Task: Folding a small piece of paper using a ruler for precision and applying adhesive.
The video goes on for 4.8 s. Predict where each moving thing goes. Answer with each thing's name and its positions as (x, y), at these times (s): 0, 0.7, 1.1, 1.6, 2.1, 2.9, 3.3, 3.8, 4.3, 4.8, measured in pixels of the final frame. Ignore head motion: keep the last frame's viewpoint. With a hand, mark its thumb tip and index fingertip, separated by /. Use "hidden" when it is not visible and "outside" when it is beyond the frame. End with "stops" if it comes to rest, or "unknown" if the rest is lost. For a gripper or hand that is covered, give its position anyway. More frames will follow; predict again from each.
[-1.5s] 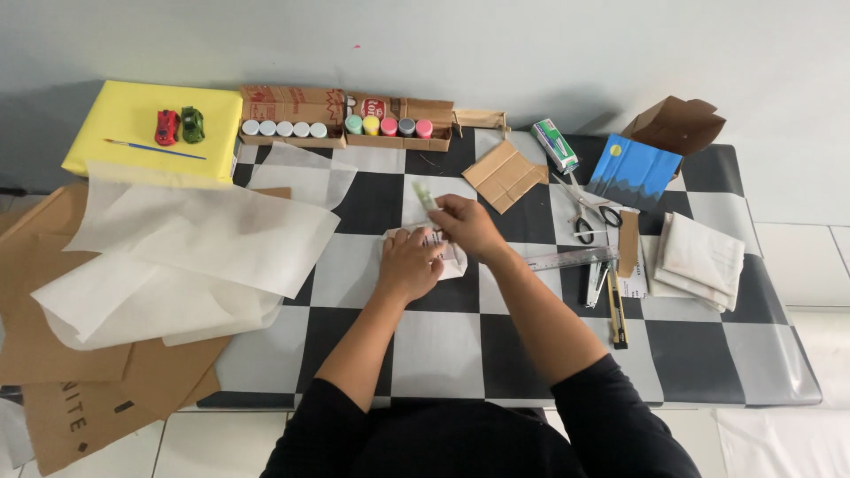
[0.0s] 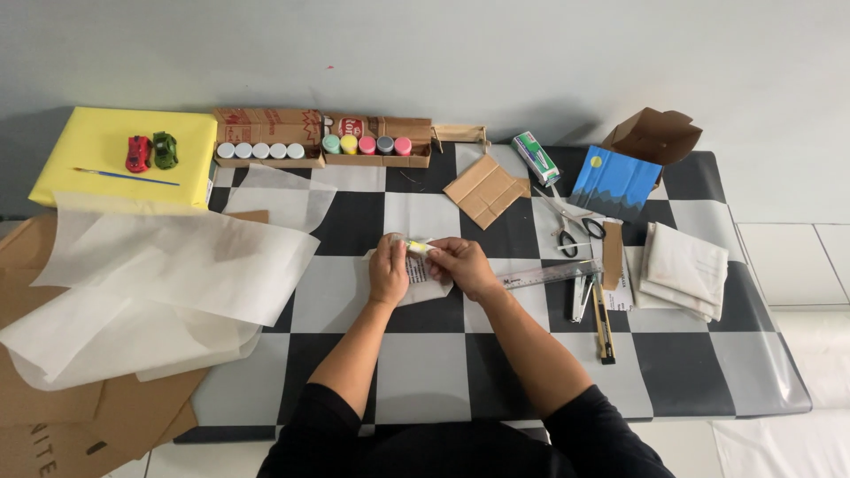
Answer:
pale green and white glue tube: (417, 247) (417, 249) (432, 251) (432, 257) (431, 259) (474, 257) (458, 258) (468, 223) (434, 236) (455, 224)
small clear plastic glue cap: (397, 239) (395, 238) hidden hidden hidden hidden hidden hidden (433, 214) (433, 214)
left hand: (398, 240)/(401, 238) (408, 242)/(402, 234) (410, 242)/(413, 248) (412, 241)/(409, 262) (416, 243)/(413, 268) (415, 242)/(413, 266) (415, 240)/(414, 264) (428, 244)/(426, 245) (444, 288)/(426, 258) (427, 294)/(431, 262)
right hand: (429, 253)/(427, 250) (418, 264)/(422, 248) (429, 253)/(426, 247) (431, 263)/(430, 250) (433, 266)/(440, 261) (465, 264)/(477, 250) (439, 278)/(449, 245) (459, 231)/(464, 216) (426, 249)/(436, 234) (459, 239)/(462, 223)

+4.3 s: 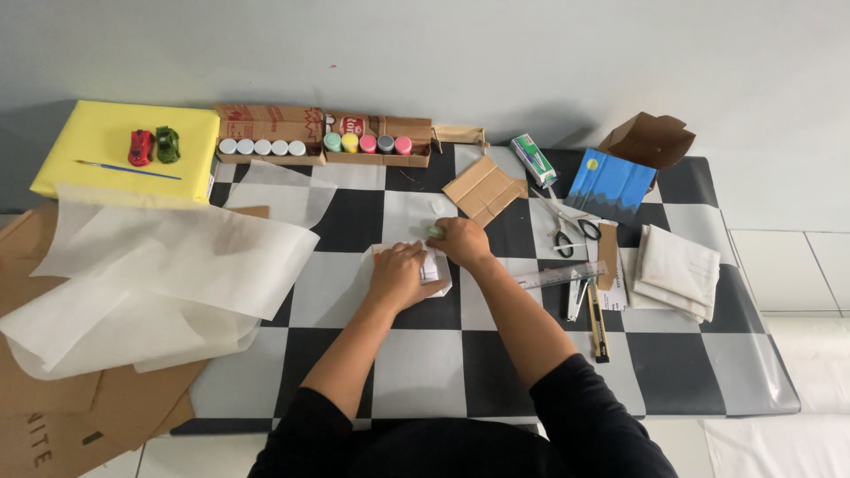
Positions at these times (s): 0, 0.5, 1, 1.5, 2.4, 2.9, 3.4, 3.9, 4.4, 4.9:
pale green and white glue tube: (434, 232) (455, 221) (450, 220) (440, 231) (450, 280) (449, 275) (536, 206) (482, 193) (465, 206) (462, 207)
left hand: (444, 282)/(426, 254) (426, 288)/(431, 257) stops
right hand: (426, 245)/(436, 231) (459, 235)/(462, 220) (454, 218)/(452, 204) (443, 232)/(436, 214) (454, 281)/(448, 275) (451, 275)/(451, 280) (545, 204)/(542, 196) (474, 206)/(491, 183) (456, 222)/(472, 192) (463, 287)/(466, 273)

